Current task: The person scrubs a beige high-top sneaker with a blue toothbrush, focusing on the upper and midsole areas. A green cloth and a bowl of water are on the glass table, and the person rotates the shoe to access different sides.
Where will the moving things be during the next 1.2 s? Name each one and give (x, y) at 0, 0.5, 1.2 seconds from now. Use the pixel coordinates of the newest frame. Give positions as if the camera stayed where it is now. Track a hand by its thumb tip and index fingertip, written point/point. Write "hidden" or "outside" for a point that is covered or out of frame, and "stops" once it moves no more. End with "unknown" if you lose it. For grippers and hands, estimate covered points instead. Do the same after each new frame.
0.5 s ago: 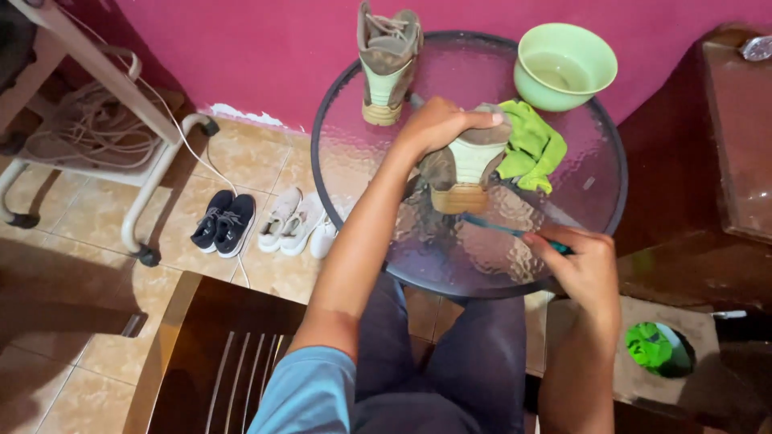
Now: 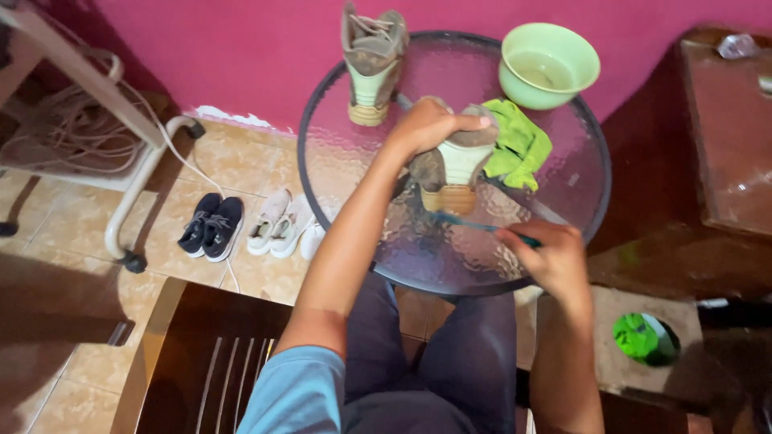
blue toothbrush: (486, 228) (463, 220) (505, 215)
left hand: (491, 126)/(457, 126) (487, 131)/(456, 128) (473, 135)/(427, 150)
right hand: (498, 234)/(504, 232) (477, 223)/(486, 223) (519, 227)/(523, 224)

